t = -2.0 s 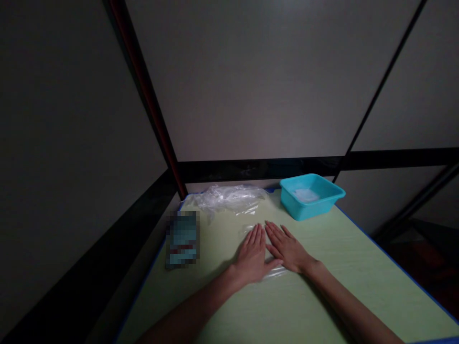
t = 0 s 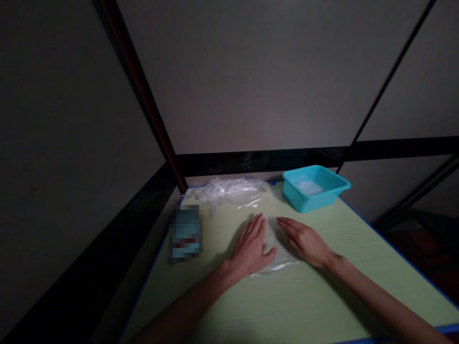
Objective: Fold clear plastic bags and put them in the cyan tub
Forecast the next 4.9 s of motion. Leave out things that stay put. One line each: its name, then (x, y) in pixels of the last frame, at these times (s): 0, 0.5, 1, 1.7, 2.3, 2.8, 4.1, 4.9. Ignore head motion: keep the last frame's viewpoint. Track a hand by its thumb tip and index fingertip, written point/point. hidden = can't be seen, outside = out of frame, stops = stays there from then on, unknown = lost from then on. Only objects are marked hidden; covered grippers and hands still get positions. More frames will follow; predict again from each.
left hand: (272, 249)/(267, 223) (290, 260)/(270, 222) (272, 261)/(256, 225) (242, 229)/(246, 229) (248, 234)/(248, 237) (248, 234)/(248, 237) (249, 235)/(249, 238) (242, 234)/(244, 237)
right hand: (286, 238)/(276, 226) (270, 240)/(265, 222) unknown

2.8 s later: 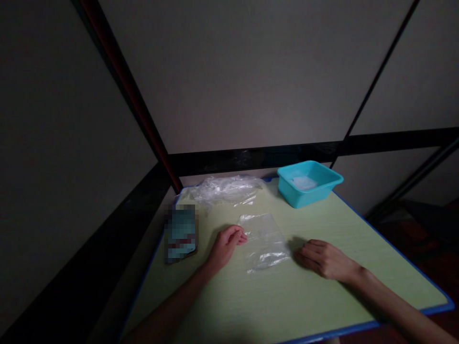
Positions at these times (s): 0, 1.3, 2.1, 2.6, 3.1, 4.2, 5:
clear plastic bag: (263, 243) (262, 243) (261, 242) (260, 236) (256, 226) (257, 226) (253, 225)
left hand: (244, 232)/(244, 234) (245, 232)/(245, 235) (238, 231)/(240, 234) (237, 231)/(238, 231) (237, 233)/(237, 231) (240, 240)/(231, 215) (236, 233)/(229, 215)
right hand: (301, 260)/(298, 260) (300, 258)/(291, 257) (285, 240)/(276, 237) (276, 226)/(278, 232) (272, 220)/(276, 227) (277, 220)/(269, 209) (273, 226)/(265, 216)

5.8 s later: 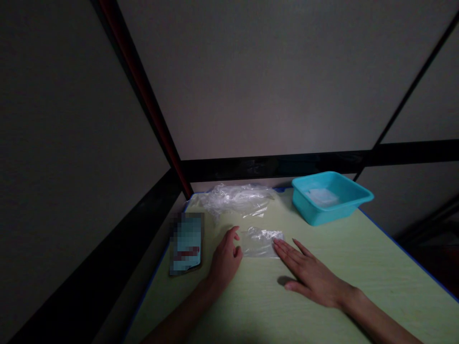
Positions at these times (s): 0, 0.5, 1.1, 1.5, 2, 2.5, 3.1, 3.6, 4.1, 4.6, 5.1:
clear plastic bag: (263, 243) (265, 244) (264, 254) (263, 249) (263, 249) (264, 250) (263, 250) (260, 244) (265, 250) (267, 254) (267, 257)
left hand: (236, 249)/(240, 230) (250, 262)/(255, 242) (268, 286)/(275, 255) (278, 314)/(286, 269) (279, 319)/(288, 272) (279, 320)/(288, 272) (280, 320)/(288, 272) (269, 278)/(285, 254) (267, 267)/(281, 247) (258, 241)/(269, 227) (251, 272)/(267, 254)
right hand: (287, 283)/(275, 247) (296, 240)/(286, 226) (301, 274)/(290, 275) (300, 277)/(291, 277) (299, 276)/(292, 278) (301, 276)/(291, 273) (299, 279)/(288, 274) (287, 311)/(268, 292) (288, 325)/(263, 290) (289, 328)/(263, 289) (296, 272)/(290, 271)

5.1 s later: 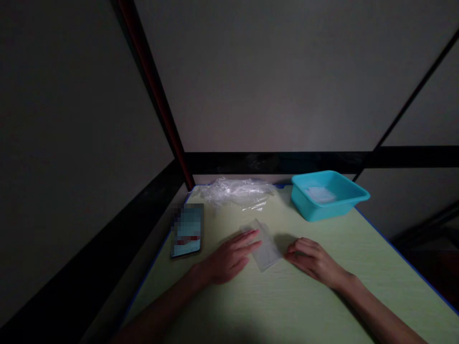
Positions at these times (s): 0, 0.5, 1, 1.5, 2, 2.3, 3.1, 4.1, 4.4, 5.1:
left hand: (247, 260)/(263, 244) (254, 277)/(269, 268) (251, 272)/(265, 260) (258, 262)/(264, 255) (256, 249)/(256, 229) (255, 245)/(248, 219) (255, 244)/(250, 217) (264, 260)/(268, 236) (264, 263)/(266, 237) (262, 267)/(268, 241)
right hand: (290, 261)/(284, 261) (282, 259)/(284, 261) (287, 276)/(281, 273) (284, 248)/(284, 248) (276, 232)/(278, 231) (277, 237)/(277, 228) (266, 261)/(261, 229) unknown

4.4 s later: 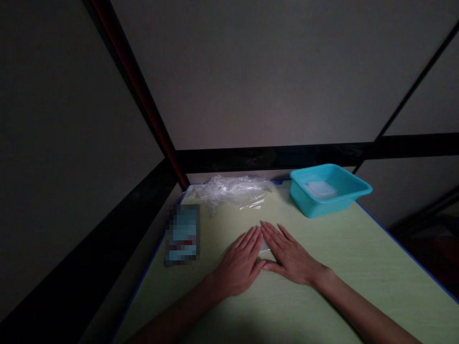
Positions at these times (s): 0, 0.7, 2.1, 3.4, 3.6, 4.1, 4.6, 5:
left hand: (265, 264)/(266, 237) (262, 268)/(268, 241) (253, 266)/(260, 233) (259, 242)/(255, 251) (260, 241)/(259, 247) (258, 237)/(259, 240) (254, 228)/(252, 239) (259, 237)/(260, 227)
right hand: (265, 269)/(260, 232) (265, 270)/(260, 233) (277, 248)/(270, 247) (273, 241)/(275, 233) (271, 240)/(273, 230) (272, 239)/(266, 229) (266, 248)/(261, 238) (269, 242)/(265, 229)

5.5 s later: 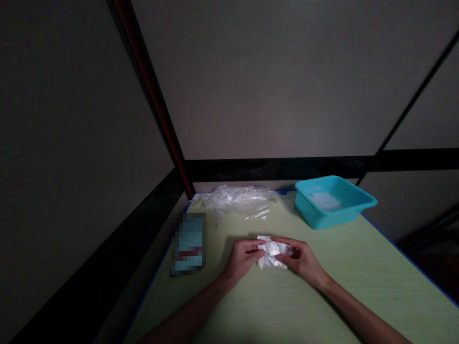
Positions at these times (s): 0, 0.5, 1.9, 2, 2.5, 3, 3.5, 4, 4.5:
clear plastic bag: (273, 252) (273, 252) (294, 213) (307, 192) (338, 179) (357, 182) (326, 213) (302, 227) (302, 231)
cyan plastic tub: (333, 202) (333, 202) (333, 202) (333, 202) (321, 204) (321, 213) (320, 237) (319, 241) (320, 242)
left hand: (269, 253)/(267, 243) (267, 253)/(265, 234) (270, 236)/(267, 233) (282, 223)/(280, 222) (309, 194)/(303, 199) (299, 206)/(299, 204) (287, 228)/(290, 224) (288, 232)/(289, 227) (290, 232)/(292, 227)
right hand: (274, 259)/(269, 241) (275, 258)/(270, 234) (302, 217)/(295, 207) (313, 198)/(307, 188) (343, 186)/(337, 177) (362, 186)/(357, 178) (334, 212)/(324, 205) (305, 222)/(296, 214) (316, 227)/(301, 218)

